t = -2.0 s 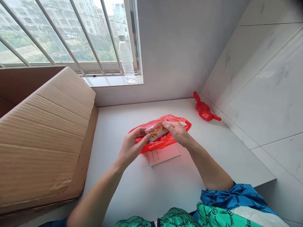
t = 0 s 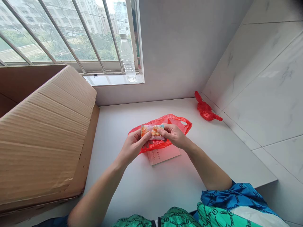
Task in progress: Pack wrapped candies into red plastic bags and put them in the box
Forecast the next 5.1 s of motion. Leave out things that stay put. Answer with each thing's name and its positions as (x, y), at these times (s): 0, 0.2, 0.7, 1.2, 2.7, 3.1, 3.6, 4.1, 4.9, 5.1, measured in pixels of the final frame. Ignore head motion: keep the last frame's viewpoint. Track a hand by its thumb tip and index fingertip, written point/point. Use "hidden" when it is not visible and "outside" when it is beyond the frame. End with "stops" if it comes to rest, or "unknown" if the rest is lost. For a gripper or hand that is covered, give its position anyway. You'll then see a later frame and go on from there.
orange and white snack packet: (153, 132) (153, 133) (153, 133) (153, 133) (153, 133) (160, 131) hidden hidden hidden hidden
left hand: (153, 134)/(151, 140) (153, 133)/(150, 141) (153, 134)/(151, 140) (152, 134)/(151, 141) (153, 134)/(153, 140) (153, 145)/(152, 149) (159, 153)/(150, 154) (157, 147)/(151, 147) (150, 130)/(153, 134) (151, 131)/(153, 141)
right hand: (158, 130)/(162, 137) (158, 130)/(161, 137) (157, 130)/(161, 138) (158, 131)/(161, 138) (156, 133)/(156, 131) (167, 130)/(163, 130) (160, 133)/(157, 134) (163, 141)/(161, 136) (156, 131)/(154, 125) (157, 128)/(154, 127)

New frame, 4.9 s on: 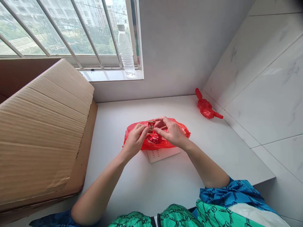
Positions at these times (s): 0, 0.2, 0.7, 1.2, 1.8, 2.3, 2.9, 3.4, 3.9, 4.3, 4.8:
red plastic bag: (157, 136) (157, 136) (157, 136) (157, 136) (159, 140) (162, 138) (162, 138) (164, 137) (160, 139) (156, 142) (149, 137)
small red wrapped candy: (151, 127) (152, 129) (154, 131) (154, 137) (156, 138) hidden hidden hidden hidden hidden hidden
left hand: (149, 128)/(153, 132) (151, 129)/(152, 139) (155, 135)/(152, 142) (132, 131)/(127, 131) (128, 147)/(124, 147) (123, 129)/(128, 127) (131, 101)/(129, 95) (166, 126)/(153, 97) (151, 112)/(153, 104) (154, 114)/(158, 114) (132, 114)/(132, 113)
right hand: (155, 129)/(153, 122) (157, 126)/(153, 125) (157, 126)/(158, 129) (175, 122)/(173, 120) (192, 141)/(198, 145) (203, 136)/(204, 138) (184, 103)/(180, 92) (168, 103)/(154, 103) (163, 120)/(159, 122) (163, 120)/(170, 124) (180, 150)/(189, 161)

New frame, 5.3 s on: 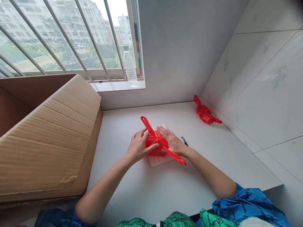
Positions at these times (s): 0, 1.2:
right hand: (158, 150)/(157, 129) (151, 145)/(152, 132)

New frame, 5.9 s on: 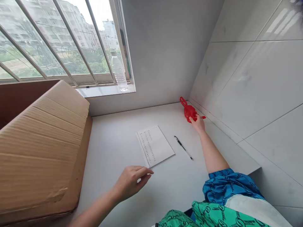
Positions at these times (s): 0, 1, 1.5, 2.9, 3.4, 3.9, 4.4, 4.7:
red plastic bag: (190, 113) (150, 140) (149, 138) (160, 142) (158, 145) (156, 151) (156, 149) (157, 147)
left hand: (148, 175)/(152, 174) (143, 138)/(147, 136) (132, 133)/(134, 133) (147, 153)/(149, 159) (148, 147)/(145, 151) (148, 155)/(144, 163) (139, 153)/(140, 147) (146, 149)/(147, 143)
right hand: (190, 117)/(192, 117) (156, 140)/(157, 139) (167, 134)/(167, 135) (177, 134)/(182, 123) (166, 152)/(161, 135) (158, 144)/(156, 142) (162, 156)/(159, 137) (159, 144)/(154, 137)

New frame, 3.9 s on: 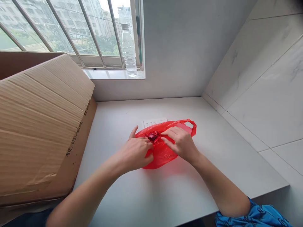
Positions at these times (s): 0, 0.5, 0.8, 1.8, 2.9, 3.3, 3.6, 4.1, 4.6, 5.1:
red plastic bag: (161, 146) (160, 143) (162, 142) (165, 141) stops
dark red and black wrapped candy: (152, 136) (152, 136) (152, 136) (156, 131) (160, 134) stops
left hand: (151, 149)/(145, 158) (141, 145)/(143, 138) (149, 141)/(152, 135) (153, 131)/(155, 131) (156, 129)/(152, 135) (156, 128)/(153, 133) (159, 136)/(158, 130) (161, 139)/(163, 128) stops
right hand: (165, 139)/(162, 135) (167, 152)/(166, 131) (165, 139)/(161, 130) (164, 137)/(162, 129) (166, 131)/(167, 138) (167, 130)/(165, 138) (167, 130)/(166, 138) (166, 132)/(165, 141) stops

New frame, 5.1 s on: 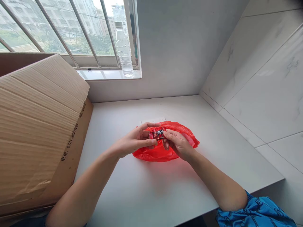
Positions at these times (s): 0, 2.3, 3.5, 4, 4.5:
dark red and black wrapped candy: (158, 134) (151, 133) hidden hidden hidden
left hand: (157, 141)/(160, 127) (143, 136)/(152, 129) (157, 136)/(155, 138) (155, 134)/(151, 141) (156, 135)/(151, 141)
right hand: (164, 132)/(165, 141) (171, 136)/(172, 140) (161, 138)/(158, 139) (163, 135)/(163, 142) (163, 135)/(162, 141)

